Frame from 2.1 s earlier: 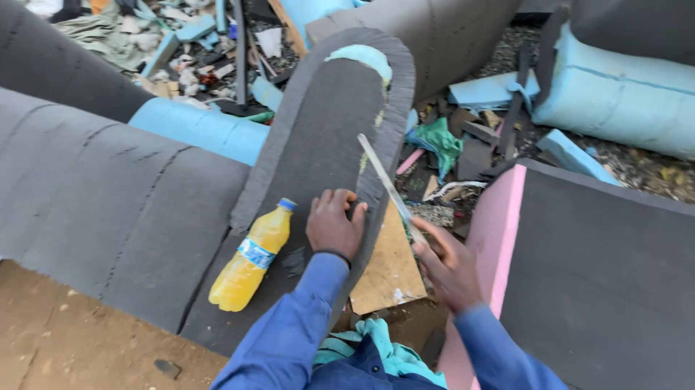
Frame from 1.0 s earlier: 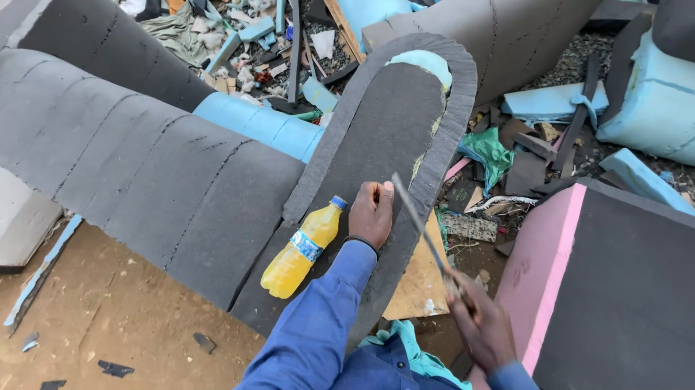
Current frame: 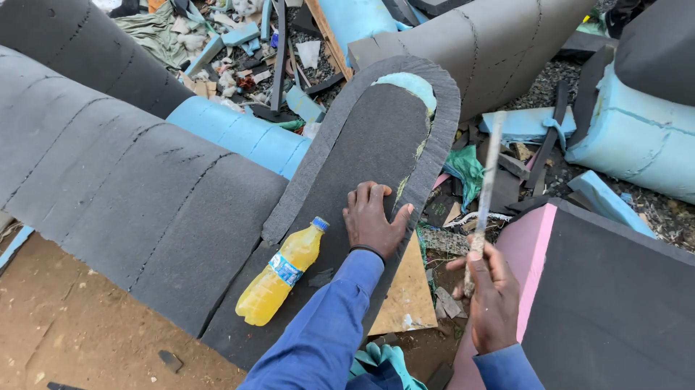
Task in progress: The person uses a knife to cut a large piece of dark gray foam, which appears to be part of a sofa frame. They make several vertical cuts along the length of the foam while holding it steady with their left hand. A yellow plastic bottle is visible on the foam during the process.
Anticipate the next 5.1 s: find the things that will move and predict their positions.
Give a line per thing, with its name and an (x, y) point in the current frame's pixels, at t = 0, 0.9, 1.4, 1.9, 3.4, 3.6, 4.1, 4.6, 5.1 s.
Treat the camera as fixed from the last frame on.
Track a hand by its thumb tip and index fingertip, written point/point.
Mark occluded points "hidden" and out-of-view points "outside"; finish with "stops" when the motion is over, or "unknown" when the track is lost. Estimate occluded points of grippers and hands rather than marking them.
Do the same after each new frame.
long thin metal knife: (483, 206) (418, 274) (403, 235) (422, 190) (404, 235) (400, 281) (405, 227) (451, 146) (454, 180)
left hand: (408, 207)/(388, 197) (376, 191)/(369, 173) (386, 195)/(380, 180) (381, 193)/(378, 182) (389, 196)/(381, 176) (390, 196)/(382, 176) (394, 201)/(377, 176) (409, 208)/(376, 172) (414, 210)/(379, 172)
right hand: (472, 255)/(468, 236) (437, 331)/(436, 302) (419, 289)/(417, 264) (429, 252)/(429, 230) (416, 291)/(418, 266) (413, 334)/(415, 307) (416, 293)/(413, 290) (458, 193)/(460, 171) (476, 238)/(474, 215)

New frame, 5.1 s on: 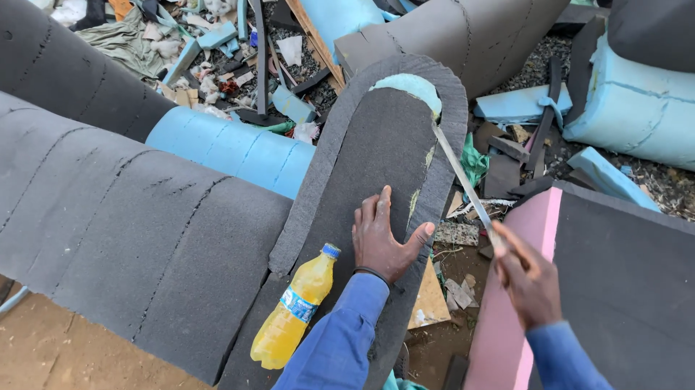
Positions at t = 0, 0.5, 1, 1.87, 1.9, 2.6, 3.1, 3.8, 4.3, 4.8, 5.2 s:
long thin metal knife: (469, 190) (453, 147) (452, 147) (447, 140) (447, 141) (449, 141) (442, 140) (487, 177) (486, 212) (469, 218) (486, 157)
left hand: (432, 228)/(388, 188) (431, 202)/(411, 185) (432, 153)/(426, 152) (441, 125)/(428, 122) (448, 116)/(430, 106) (427, 162)/(421, 150) (430, 164)/(422, 149) (436, 155)/(436, 155) (418, 154)/(420, 153) (390, 188)/(398, 180) (404, 206)/(402, 204)
right hand: (500, 251)/(494, 225) (495, 189)/(484, 171) (501, 180)/(485, 163) (493, 172)/(474, 159) (493, 173)/(474, 160) (492, 178)/(478, 159) (485, 176)/(470, 158) (535, 204)/(516, 190) (557, 236)/(531, 223) (528, 246)/(508, 232) (538, 195)/(517, 183)

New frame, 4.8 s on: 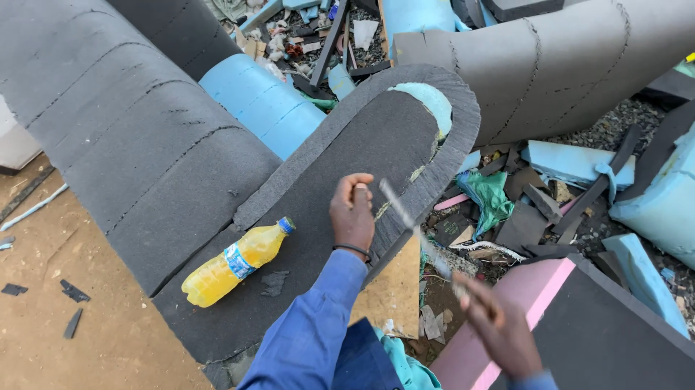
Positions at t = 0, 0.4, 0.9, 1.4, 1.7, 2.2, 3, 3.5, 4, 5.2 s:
long thin metal knife: (426, 245) (466, 192) (409, 279) (361, 314) (377, 269) (342, 298) (414, 262) (361, 286) (358, 266) (367, 230)
left hand: (360, 187)/(371, 182) (365, 208)/(365, 205) (337, 239)/(334, 227) (351, 277)/(346, 269) (335, 276)/(338, 274) (324, 272)/(335, 267) (337, 268)/(339, 256) (321, 259)/(329, 235) (307, 245)/(319, 218) (299, 284)/(298, 284)
right hand: (466, 294)/(460, 273) (499, 249)/(487, 229) (443, 344)/(437, 312) (374, 377)/(379, 335) (372, 330)/(387, 298) (325, 359)/(345, 327) (397, 344)/(423, 304) (349, 354)/(366, 325) (344, 332)/(357, 304) (339, 284)/(351, 288)

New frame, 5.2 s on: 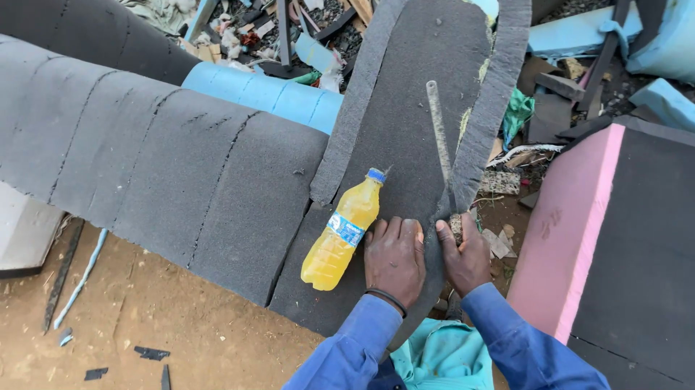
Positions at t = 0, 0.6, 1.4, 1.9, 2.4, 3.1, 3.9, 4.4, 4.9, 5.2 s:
long thin metal knife: (445, 163) (434, 216) (396, 295) (379, 302) (376, 300) (428, 263) (468, 271) (500, 361) outside outside
left hand: (421, 233)/(415, 235) (397, 258)/(397, 264) (430, 348)/(425, 363) (409, 332)/(407, 343) (395, 317)/(398, 330) (426, 330)/(419, 346) (420, 311)/(402, 269) (422, 320)/(399, 268) (465, 368)/(481, 371) outside
right hand: (442, 225)/(451, 225) (440, 275)/(451, 284) (442, 324)/(442, 317) (425, 318)/(435, 315) (416, 308)/(416, 302) (454, 303)/(468, 320) (473, 343)/(459, 324) outside outside outside

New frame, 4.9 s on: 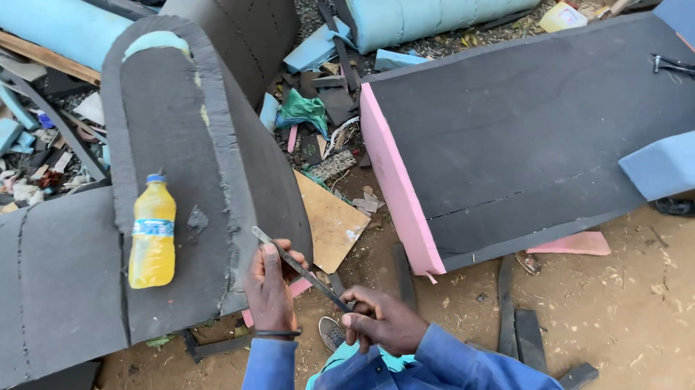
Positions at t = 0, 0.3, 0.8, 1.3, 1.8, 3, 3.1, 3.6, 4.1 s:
long thin metal knife: (305, 273) (332, 277) (347, 263) (327, 286) (274, 320) (233, 251) (241, 247) (324, 238) (331, 191)
left hand: (267, 245)/(289, 244) (320, 254)/(325, 268) (322, 265)/(313, 271) (314, 271)/(324, 265) (252, 306)/(263, 301) (110, 331)/(97, 323) (123, 321)/(124, 310) (211, 232)/(208, 219) (240, 145)/(206, 131)
right hand: (341, 316)/(338, 313) (345, 294)/(351, 301) (348, 294)/(378, 298) (349, 326)/(361, 315) (384, 305)/(380, 293) (265, 293)/(261, 308) (266, 293)/(258, 295) (320, 278)/(319, 271) (339, 206)/(337, 198)

